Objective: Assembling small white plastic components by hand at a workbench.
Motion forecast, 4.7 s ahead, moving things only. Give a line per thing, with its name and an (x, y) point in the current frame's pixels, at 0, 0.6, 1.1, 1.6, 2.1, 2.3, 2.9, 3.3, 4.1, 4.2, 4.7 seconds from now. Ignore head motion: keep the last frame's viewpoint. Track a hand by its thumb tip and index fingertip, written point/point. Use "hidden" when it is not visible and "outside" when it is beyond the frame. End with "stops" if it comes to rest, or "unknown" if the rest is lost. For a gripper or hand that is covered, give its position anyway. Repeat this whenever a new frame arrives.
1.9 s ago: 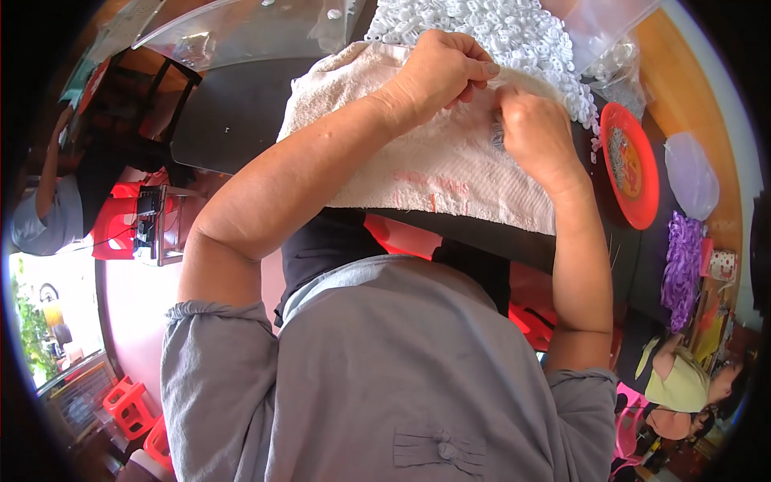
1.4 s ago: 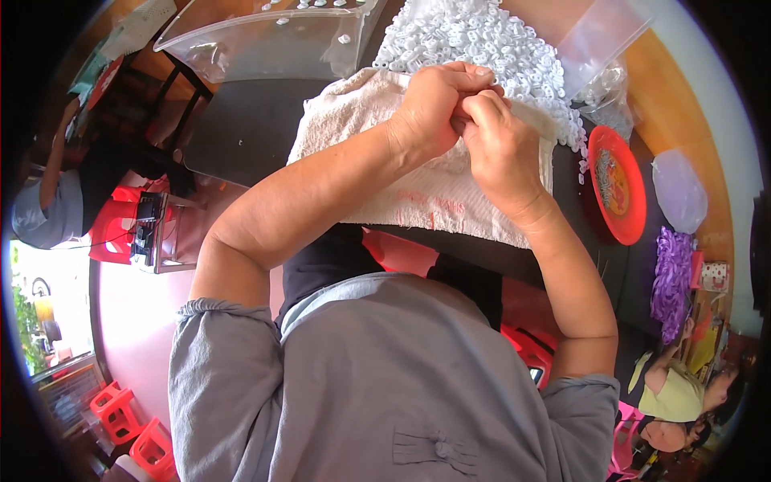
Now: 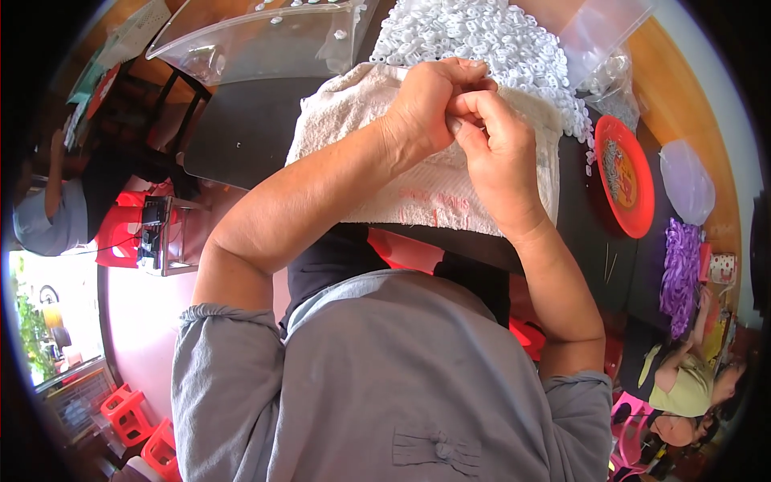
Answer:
left hand: (477, 66)/(483, 74) (478, 67)/(481, 73) (498, 82)/(495, 87) (500, 85)/(497, 91) (502, 86)/(497, 91) (499, 88)/(496, 91) (490, 84)/(490, 90) (493, 85)/(490, 92) (491, 92)/(489, 96) (488, 90)/(487, 94) (499, 106)/(494, 113)
right hand: (458, 118)/(459, 111) (476, 105)/(474, 96) (518, 86)/(510, 75) (520, 88)/(516, 78) (521, 87)/(517, 76) (516, 88)/(513, 78) (506, 82)/(500, 72) (510, 83)/(508, 83) (500, 90)/(497, 98) (498, 88)/(493, 95) (499, 48)/(499, 43)

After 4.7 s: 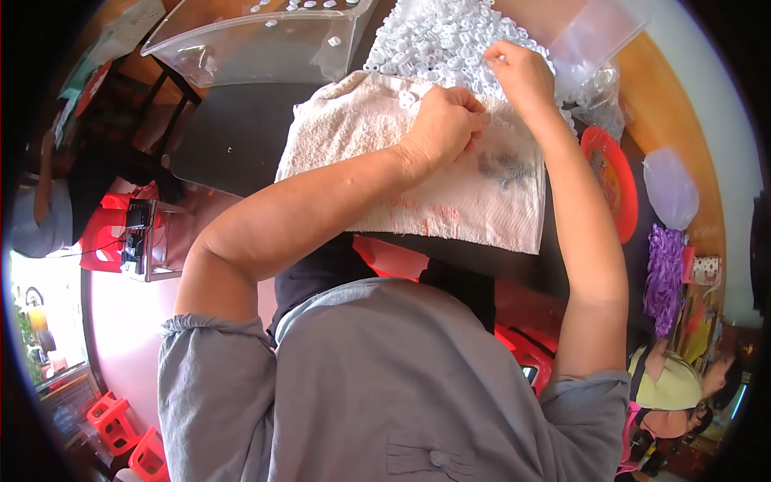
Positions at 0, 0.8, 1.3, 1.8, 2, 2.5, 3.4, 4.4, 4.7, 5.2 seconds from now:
small white plastic component: hidden hidden hidden hidden hidden (507, 93) (503, 90) (503, 112) stops
left hand: (488, 118)/(483, 124) (455, 71)/(453, 75) (452, 68)/(450, 73) (461, 75)/(457, 80) (463, 76)/(459, 81) (481, 89)/(480, 96) (491, 93)/(489, 94) (519, 133)/(506, 108) (519, 134)/(501, 113) (519, 135)/(500, 114)
right hand: (489, 59)/(490, 54) (490, 120)/(481, 117) (473, 128)/(460, 119) (468, 130)/(464, 123) (467, 120)/(466, 116) (516, 92)/(505, 93) (513, 90)/(502, 97) (517, 106)/(500, 118) stops

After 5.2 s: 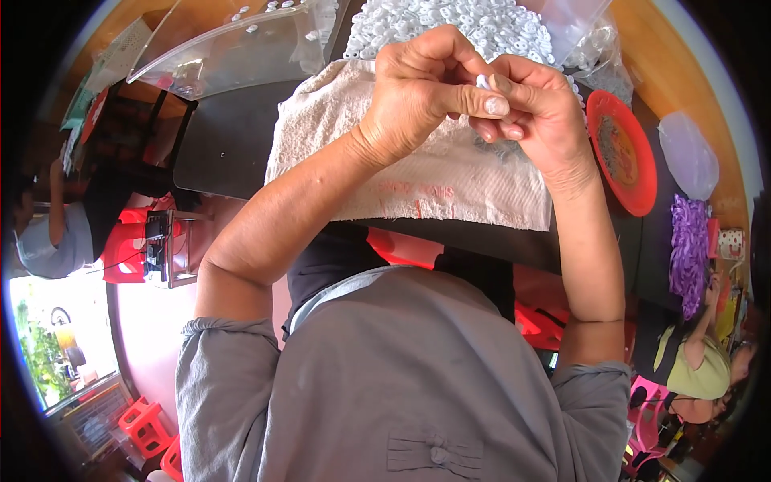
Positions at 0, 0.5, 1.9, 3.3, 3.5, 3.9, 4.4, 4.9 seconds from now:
small white plastic component: (483, 82) (491, 61) (498, 63) (495, 61) (493, 61) (494, 61) (491, 60) (484, 65)
left hand: (506, 102)/(482, 82) (480, 60)/(480, 71) (477, 64)/(474, 73) (479, 59)/(478, 70) (482, 61)/(480, 71) (485, 64)/(482, 75) unknown
right hand: (502, 70)/(488, 88) (502, 58)/(497, 71) (509, 58)/(499, 64) (508, 57)/(496, 65) (506, 58)/(494, 66) (509, 55)/(497, 65) (505, 56)/(492, 66) (490, 61)/(484, 75)

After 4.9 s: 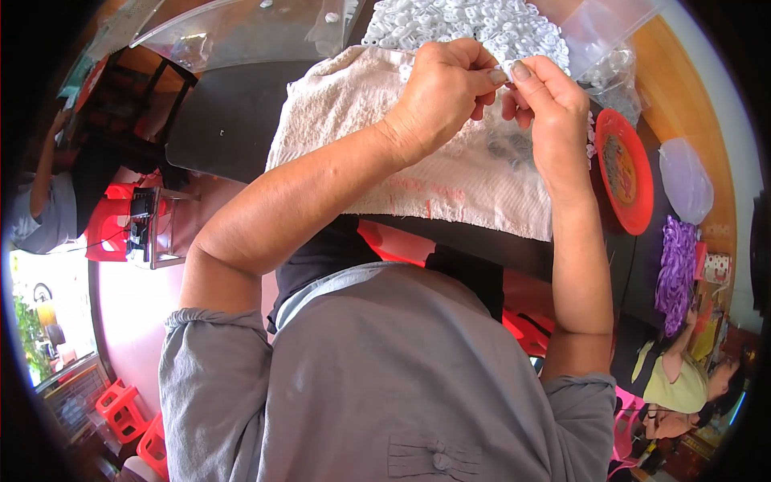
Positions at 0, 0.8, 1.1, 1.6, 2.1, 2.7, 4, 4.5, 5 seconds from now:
small metal spring: hidden hidden hidden hidden hidden hidden hidden (518, 76) (528, 63)
left hand: (501, 77)/(495, 84) (501, 69)/(496, 83) (456, 30)/(458, 45) (459, 23)/(465, 44) (515, 85)/(513, 76) outside (488, 102)/(482, 106) (507, 64)/(509, 85) (515, 61)/(513, 82)
right hand: (516, 68)/(506, 81) (519, 67)/(506, 81) (470, 100)/(479, 100) (466, 106)/(458, 95) (511, 84)/(502, 97) (520, 474)/(455, 443) (532, 122)/(521, 112) (527, 89)/(525, 81) (537, 72)/(533, 68)

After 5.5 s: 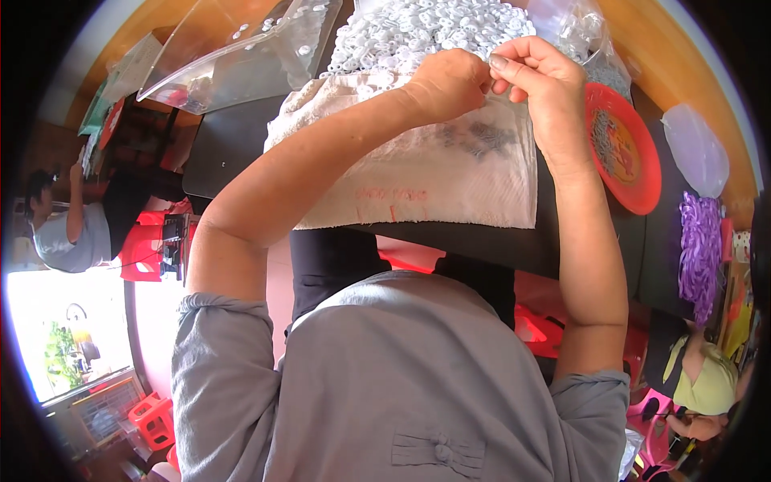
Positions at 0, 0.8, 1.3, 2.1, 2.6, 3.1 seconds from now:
small metal spring: (490, 59) (460, 79) (447, 82) (438, 99) (444, 92) hidden
left hand: (477, 96)/(477, 94) (429, 101)/(429, 102) (436, 81)/(442, 93) (433, 101)/(434, 108) (436, 95)/(434, 95) (423, 85)/(427, 94)
right hand: (498, 61)/(493, 60) (471, 76)/(462, 80) (454, 79)/(448, 79) (445, 98)/(440, 100) (452, 87)/(446, 92) (461, 91)/(452, 83)

